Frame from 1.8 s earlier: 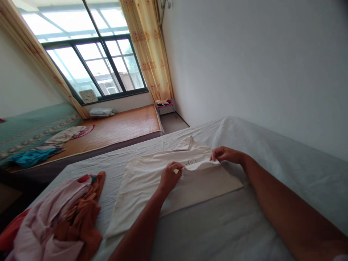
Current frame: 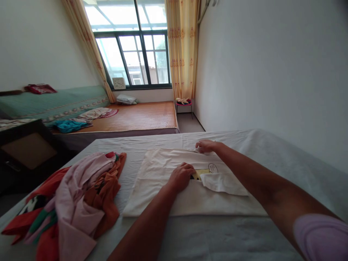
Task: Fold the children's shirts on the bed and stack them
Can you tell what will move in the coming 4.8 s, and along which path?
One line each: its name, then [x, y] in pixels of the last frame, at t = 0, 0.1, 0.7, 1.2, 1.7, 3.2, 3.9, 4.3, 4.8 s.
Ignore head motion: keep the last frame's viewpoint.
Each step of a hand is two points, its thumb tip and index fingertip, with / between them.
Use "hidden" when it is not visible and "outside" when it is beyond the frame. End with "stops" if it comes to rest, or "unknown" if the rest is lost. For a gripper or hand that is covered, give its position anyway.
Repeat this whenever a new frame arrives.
cream white T-shirt: [188, 183] [187, 182] [189, 181] [191, 180] [189, 179] [195, 188] [192, 186] stops
left hand: [191, 173]/[199, 174] [191, 173]/[199, 174] [183, 166]/[181, 158] [152, 160]/[148, 154] [148, 153]/[152, 148] [207, 195]/[213, 186] [203, 191]/[209, 189] [204, 189]/[208, 188] [206, 180]/[204, 179]
right hand: [202, 152]/[196, 149] [201, 148]/[199, 147] [209, 164]/[205, 155] [222, 149]/[218, 144] [212, 140]/[209, 140] [249, 198]/[230, 174] [244, 207]/[236, 187] [241, 189]/[233, 184] [240, 177]/[234, 177]

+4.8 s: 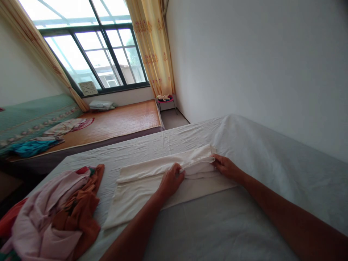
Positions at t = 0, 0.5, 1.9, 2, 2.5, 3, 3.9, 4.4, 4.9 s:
cream white T-shirt: [170, 183] [170, 183] [174, 181] [175, 181] [175, 182] [172, 185] [181, 180] [187, 179] [188, 180]
left hand: [183, 173]/[182, 172] [182, 172]/[187, 161] [137, 177]/[142, 175] [137, 180]/[143, 178] [134, 189]/[137, 189] [120, 187]/[114, 190] [151, 177]/[152, 171] [165, 171]/[166, 167] [150, 174]/[146, 170]
right hand: [211, 163]/[207, 164] [207, 158]/[202, 151] [213, 162]/[203, 159] [214, 162]/[205, 160] [207, 176]/[200, 170] [204, 184]/[195, 174] [207, 180]/[199, 174] [208, 174]/[202, 173] [214, 163]/[209, 163]

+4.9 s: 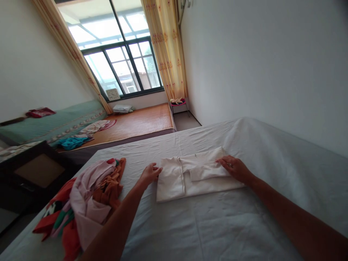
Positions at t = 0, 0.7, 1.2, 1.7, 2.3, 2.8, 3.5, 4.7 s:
cream white T-shirt: [196, 175] [220, 167] [216, 168] [213, 167] [216, 169] [216, 169] [182, 175] [187, 175]
left hand: [162, 167]/[159, 164] [220, 152]/[213, 144] [200, 158]/[199, 151] [188, 159]/[188, 155] [193, 163]/[193, 159] [196, 167]/[197, 161] [151, 169]/[150, 162] unknown
right hand: [220, 162]/[216, 163] [230, 149]/[220, 157] [221, 159]/[226, 149] [218, 154]/[214, 151] [229, 149]/[227, 153] [227, 159]/[225, 158] [195, 165]/[193, 160] [198, 181]/[191, 176]

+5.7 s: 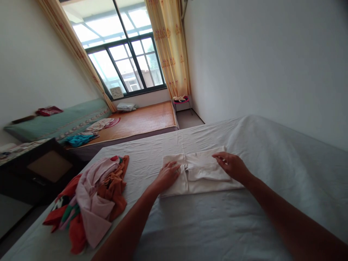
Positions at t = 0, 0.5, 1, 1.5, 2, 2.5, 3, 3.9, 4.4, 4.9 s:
cream white T-shirt: [197, 173] [194, 174] [157, 181] [148, 185] [152, 183] [148, 185] [148, 184] [248, 142] [245, 155] [245, 155]
left hand: [176, 170]/[179, 165] [166, 172]/[167, 166] [159, 170]/[161, 165] [158, 169]/[161, 166] [162, 196]/[170, 187] [159, 203]/[164, 201] [159, 201]/[164, 200] [164, 180]/[166, 179] [147, 181]/[151, 178] [108, 173]/[112, 173]
right hand: [217, 159]/[213, 157] [222, 166]/[229, 164] [186, 160]/[185, 156] [178, 152]/[178, 152] [175, 163]/[174, 157] [172, 165]/[171, 159] [180, 175]/[182, 168] [248, 147]/[247, 140] [200, 170]/[198, 161] [202, 167]/[198, 164]

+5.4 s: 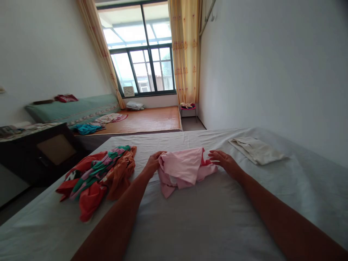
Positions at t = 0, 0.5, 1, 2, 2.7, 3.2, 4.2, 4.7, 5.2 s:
pink T-shirt with red collar: [184, 168] [187, 170] [196, 166] [191, 128] [195, 178] [193, 180] [195, 176] stops
left hand: [168, 152]/[169, 153] [170, 168]/[171, 167] [169, 155]/[171, 154] [160, 115]/[161, 113] [169, 161]/[171, 159] [170, 150]/[170, 143] [176, 171]/[178, 162] [177, 194]/[184, 182] [160, 202]/[168, 204]
right hand: [214, 155]/[210, 153] [214, 157]/[214, 156] [227, 155]/[227, 152] [233, 112]/[235, 108] [227, 160]/[222, 160] [218, 147]/[217, 142] [218, 160]/[214, 154] [220, 178]/[213, 169] [243, 196]/[235, 197]

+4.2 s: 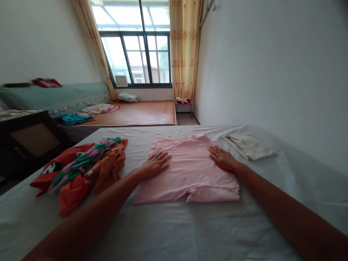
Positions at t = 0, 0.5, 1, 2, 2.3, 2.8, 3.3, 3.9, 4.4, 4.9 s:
pink T-shirt with red collar: [188, 170] [187, 168] [187, 168] [186, 155] [185, 156] stops
left hand: [169, 166]/[172, 156] [169, 189]/[177, 177] [150, 197]/[159, 199] [152, 159]/[152, 151] [152, 159]/[152, 152] [152, 159]/[152, 152] [152, 160]/[152, 152] [195, 165]/[200, 163] [188, 166]/[200, 163] [196, 170]/[197, 159]
right hand: [211, 155]/[208, 149] [213, 172]/[206, 164] [234, 189]/[226, 191] [226, 157]/[221, 157] [222, 163]/[219, 162] [218, 168]/[212, 169] [221, 160]/[212, 158] [214, 156]/[213, 154] [217, 156]/[210, 152] [206, 167]/[203, 157]

